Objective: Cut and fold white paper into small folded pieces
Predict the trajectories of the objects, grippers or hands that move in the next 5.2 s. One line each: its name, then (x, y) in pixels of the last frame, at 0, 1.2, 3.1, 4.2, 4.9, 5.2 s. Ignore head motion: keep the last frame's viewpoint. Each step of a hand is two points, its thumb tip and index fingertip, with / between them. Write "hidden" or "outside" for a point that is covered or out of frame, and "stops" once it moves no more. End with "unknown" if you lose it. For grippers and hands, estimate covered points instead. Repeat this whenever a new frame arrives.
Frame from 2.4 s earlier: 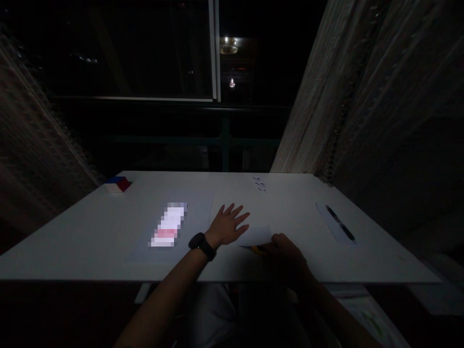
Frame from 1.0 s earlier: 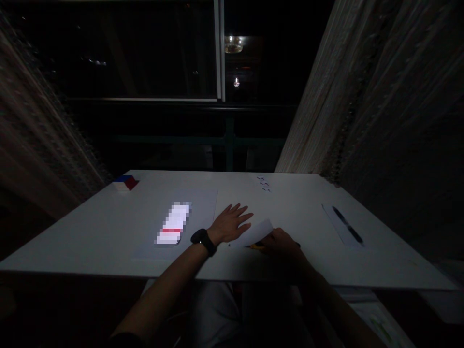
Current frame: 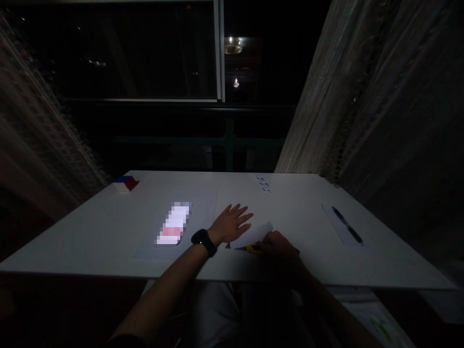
yellow utility knife: (255, 250) (350, 205) (359, 211) (337, 209) (344, 227) (344, 227)
white paper folded into a triangle: hidden (260, 236) (239, 235) (239, 235) (254, 243) (256, 243)
white paper strip: (254, 235) hidden (360, 227) hidden hidden hidden
black pen: (347, 225) (347, 225) (351, 214) (356, 225) stops
right hand: (260, 246)/(260, 248) (347, 212)/(355, 213) (353, 213)/(356, 219) (337, 213)/(347, 216) (261, 233)/(266, 233) (260, 233)/(263, 231)

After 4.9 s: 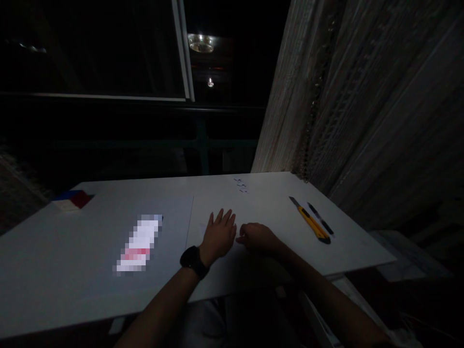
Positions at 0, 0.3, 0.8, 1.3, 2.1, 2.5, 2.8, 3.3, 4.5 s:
white paper folded into a triangle: (233, 249) (235, 250) (230, 234) (238, 224) (239, 215) (240, 216) (237, 226) (246, 216) (235, 230)
left hand: (235, 228)/(237, 217) (234, 227)/(233, 226) (226, 226)/(220, 230) (217, 219)/(215, 223) (220, 220)/(216, 224) (221, 223)/(217, 226) (231, 220)/(223, 230) (231, 219)/(228, 227) (233, 221)/(223, 230)
right hand: (239, 241)/(243, 239) (237, 241)/(240, 237) (241, 223)/(243, 223) (256, 211)/(256, 210) (250, 193)/(253, 198) (251, 192)/(254, 197) (237, 202)/(243, 208) (254, 191)/(258, 193) (247, 193)/(248, 195)

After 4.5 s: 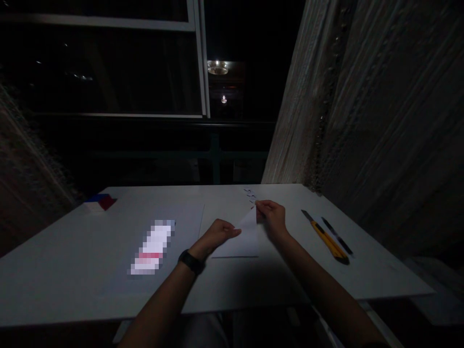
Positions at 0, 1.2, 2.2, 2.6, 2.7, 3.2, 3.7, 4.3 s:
white paper folded into a triangle: (244, 240) (242, 242) (246, 242) (243, 240) (243, 239) (250, 232) (253, 226) (264, 260)
left hand: (243, 230)/(232, 238) (243, 229)/(232, 236) (245, 230)/(232, 238) (241, 231)/(231, 238) (241, 229)/(232, 238) (242, 231)/(236, 239) (235, 225)/(234, 231) (261, 261)/(266, 244)
right hand: (257, 203)/(258, 205) (238, 224)/(245, 204) (252, 209)/(258, 196) (267, 200)/(268, 198) (256, 205)/(255, 203) (257, 202)/(256, 207) (263, 204)/(266, 205) (270, 251)/(280, 249)

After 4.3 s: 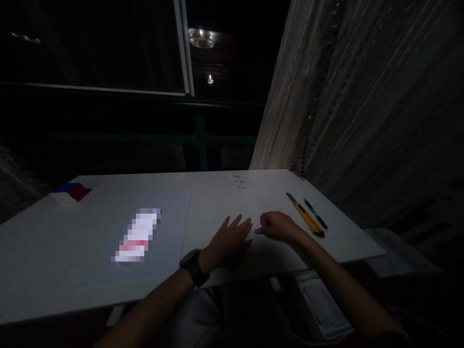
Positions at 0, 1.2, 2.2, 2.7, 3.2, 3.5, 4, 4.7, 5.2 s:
white paper folded into a triangle: (251, 240) (247, 249) (232, 258) (240, 251) (248, 248) (251, 247) (240, 251) (251, 246) (238, 248)
left hand: (248, 241)/(253, 226) (246, 247)/(248, 228) (231, 245)/(237, 228) (234, 248)/(237, 229) (234, 247)/(237, 228) (234, 247)/(237, 228) (234, 247)/(242, 229) (235, 250)/(240, 230) (236, 255)/(239, 229)
right hand: (256, 232)/(266, 230) (254, 262)/(249, 245) (237, 256)/(231, 240) (254, 248)/(247, 235) (272, 245)/(261, 233) (277, 241)/(270, 230) (241, 233)/(240, 230) (278, 235)/(275, 234) (241, 232)/(238, 229)

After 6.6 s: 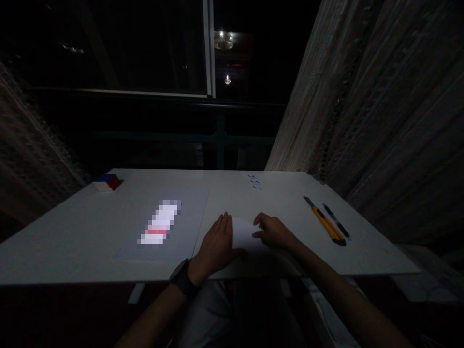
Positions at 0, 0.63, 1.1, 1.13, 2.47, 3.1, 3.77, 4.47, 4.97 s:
yellow utility knife: (326, 222) (326, 222) (326, 222) (326, 222) (326, 222) (318, 213) (314, 205) (286, 217) (284, 220)
white paper folded into a triangle: (245, 236) (246, 214) (236, 234) (238, 233) (261, 249) (264, 244) (256, 240) (248, 225) (249, 227)
left hand: (244, 249)/(232, 216) (233, 223)/(235, 212) (227, 222)/(232, 216) (230, 223)/(234, 218) (246, 259)/(256, 254) (267, 241)/(271, 228) (263, 243)/(275, 238) (248, 222)/(254, 214) (249, 224)/(256, 214)
right hand: (255, 234)/(255, 224) (252, 217)/(254, 218) (257, 239)/(248, 239) (257, 239)/(248, 240) unknown

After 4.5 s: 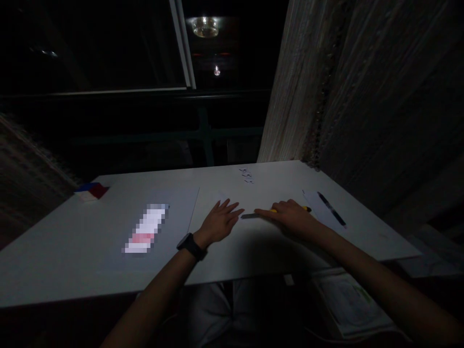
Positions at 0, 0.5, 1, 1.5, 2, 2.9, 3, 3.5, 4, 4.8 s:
yellow utility knife: (276, 211) (278, 212) (279, 214) (280, 215) (281, 215) (283, 214) (283, 214) (283, 214) (286, 214) (291, 214)
right hand: (280, 218)/(256, 211) (274, 222)/(255, 215) (276, 225)/(257, 217) (277, 224)/(258, 216) (277, 225)/(259, 217) (279, 224)/(260, 216) (278, 224)/(260, 216) (280, 225)/(261, 217) (283, 225)/(264, 217) (289, 224)/(269, 218)

